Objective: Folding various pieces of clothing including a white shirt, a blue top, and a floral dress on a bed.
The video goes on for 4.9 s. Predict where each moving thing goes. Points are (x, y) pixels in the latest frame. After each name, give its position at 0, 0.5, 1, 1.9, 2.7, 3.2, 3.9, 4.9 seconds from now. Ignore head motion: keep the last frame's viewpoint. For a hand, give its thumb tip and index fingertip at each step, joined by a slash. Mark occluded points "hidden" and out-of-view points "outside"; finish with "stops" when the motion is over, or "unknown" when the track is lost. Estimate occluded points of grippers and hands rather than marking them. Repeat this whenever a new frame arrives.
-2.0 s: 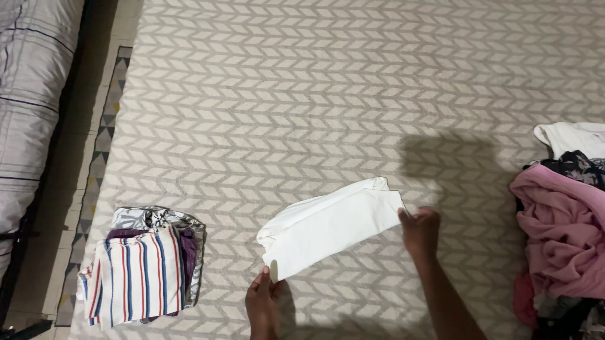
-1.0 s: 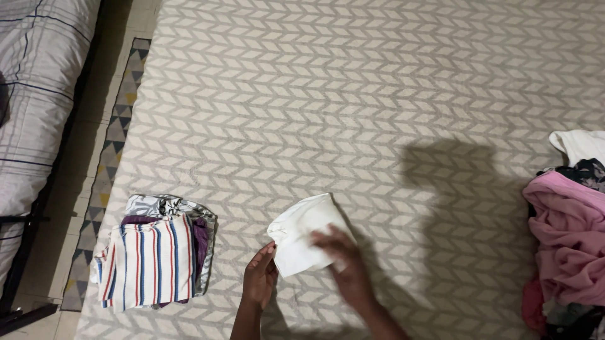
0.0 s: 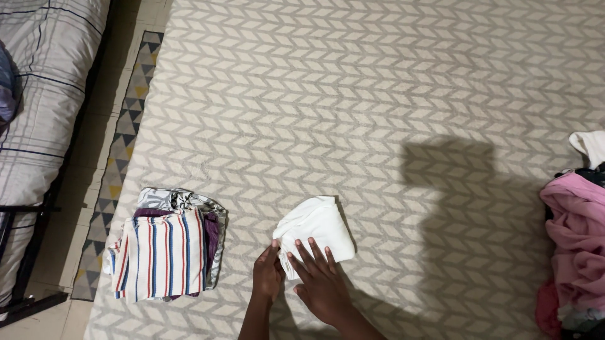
white shirt: (316, 234) (319, 235) (352, 226) (357, 243) (360, 243) (357, 244) (357, 245) (362, 248)
left hand: (272, 245)/(285, 246) (260, 244)/(284, 244) (294, 257)/(288, 244) (275, 244)/(285, 243) (289, 257)/(285, 257) (298, 250)/(297, 248) (336, 295)/(329, 293) (309, 222)/(305, 212)
right hand: (294, 289)/(289, 254) (355, 236)/(349, 238) (377, 215)/(368, 202) (414, 308)/(407, 302) (337, 312)/(343, 304) (406, 218)/(406, 209) (405, 264)/(414, 264) (382, 199)/(378, 189)

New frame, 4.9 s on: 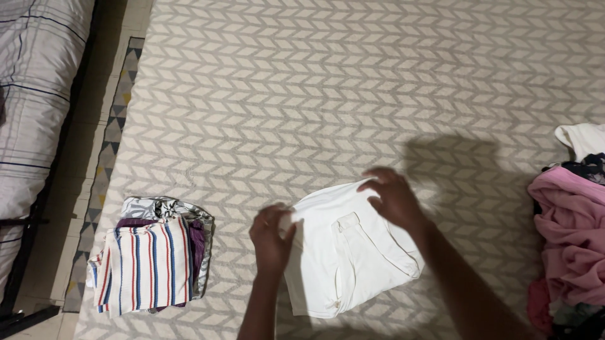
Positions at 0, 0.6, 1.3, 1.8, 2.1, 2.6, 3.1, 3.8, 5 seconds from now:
white shirt: (350, 248) (352, 249) (349, 244) (348, 246) (347, 246) (349, 244) (350, 244) (349, 244) (316, 265)
left hand: (295, 224)/(291, 214) (289, 249)/(279, 214) (282, 230)/(279, 226) (289, 230)/(285, 228) (285, 227)/(286, 232) (286, 226)/(283, 236) (285, 224)/(287, 229) (343, 187)/(344, 179) (267, 233)/(287, 227)
right hand: (369, 198)/(364, 188) (400, 201)/(385, 177) (388, 177)/(390, 178) (379, 195)/(379, 195) (378, 193)/(378, 195) (376, 194)/(380, 198) (385, 193)/(382, 200) (412, 260)/(415, 242) (322, 328)/(313, 293)

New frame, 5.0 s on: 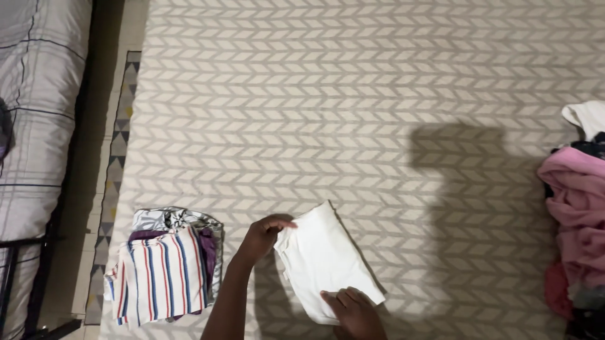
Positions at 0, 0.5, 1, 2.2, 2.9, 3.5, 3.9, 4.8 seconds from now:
white shirt: (326, 264) (325, 265) (325, 265) (323, 265) (311, 194) (335, 264) (335, 238) (344, 234)
left hand: (274, 235)/(294, 228) (289, 238)/(281, 219) (329, 247)/(333, 221) (297, 289)/(287, 277) (290, 231)/(287, 220) (308, 285)/(321, 277) (305, 258)/(308, 256) (314, 238)/(311, 233)
right hand: (337, 327)/(324, 293) (330, 324)/(325, 309) (325, 305)/(328, 273) (357, 284)/(365, 264) (348, 216)/(344, 197) (379, 278)/(355, 267) (368, 261)/(365, 249) (377, 227)/(383, 245)

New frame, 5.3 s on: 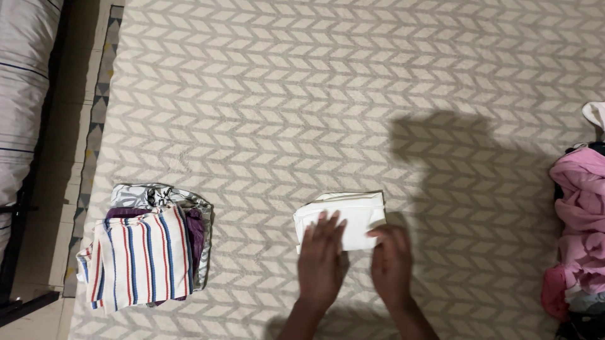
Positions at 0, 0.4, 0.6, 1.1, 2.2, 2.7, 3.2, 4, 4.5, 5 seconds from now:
left hand: (335, 246)/(336, 223) (342, 240)/(342, 212) (332, 256)/(334, 227) (319, 227)/(319, 206) (326, 225)/(324, 218) (338, 243)/(341, 225) (326, 206)/(319, 202) (351, 243)/(346, 211) (304, 255)/(292, 250) (316, 246)/(306, 227)
right hand: (377, 239)/(372, 231) (348, 244)/(351, 215) (366, 245)/(366, 225) (372, 233)/(358, 204) (360, 233)/(359, 221) (365, 232)/(360, 223) (372, 203)/(374, 201) (362, 233)/(379, 205) (373, 255)/(378, 240) (387, 232)/(390, 226)

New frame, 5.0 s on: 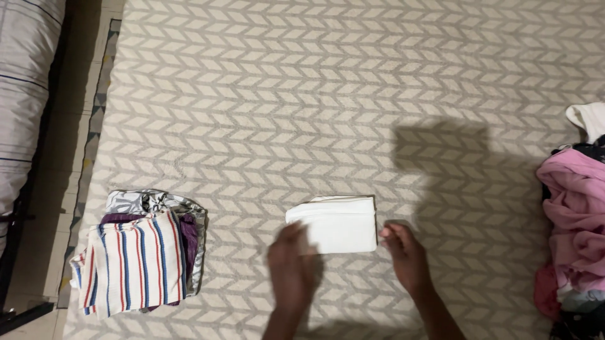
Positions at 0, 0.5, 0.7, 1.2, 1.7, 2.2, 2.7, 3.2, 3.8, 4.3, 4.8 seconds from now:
white shirt: (332, 226) (327, 231) (311, 248) (217, 265) (208, 262) (219, 252) (229, 231) stops
left hand: (313, 247)/(303, 228) (307, 255)/(291, 233) (257, 268)/(259, 252) (183, 320)/(205, 293) (213, 298)/(210, 289) (150, 282)/(114, 266) (166, 254)/(150, 230) (225, 238)/(241, 216) (262, 303)/(294, 262) outside/(450, 328) (445, 297)/(437, 264)
right hand: (382, 233)/(385, 228) (346, 229)/(348, 215) (327, 247)/(332, 223) (217, 238)/(215, 216) (199, 232)/(189, 209) (194, 287)/(192, 234) (200, 287)/(197, 236) (372, 331)/(350, 289) unknown

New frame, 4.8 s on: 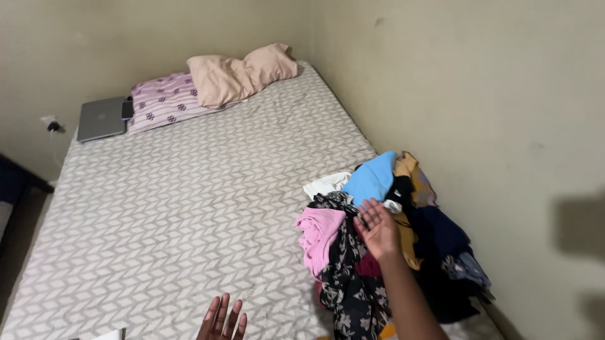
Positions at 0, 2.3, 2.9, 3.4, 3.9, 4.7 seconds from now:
light blue top: (371, 179) (361, 182) (356, 210) (255, 243) (208, 327) outside
left hand: (208, 313)/(216, 301) (225, 299)/(230, 296) (235, 301)/(242, 288) (214, 325)/(255, 310) outside/(56, 328) (22, 339)/(82, 321)
right hand: (381, 206)/(370, 200) (358, 198)/(365, 188) (357, 177)/(354, 167) (279, 197)/(275, 188) (321, 298)/(315, 279) (191, 284)/(201, 276)

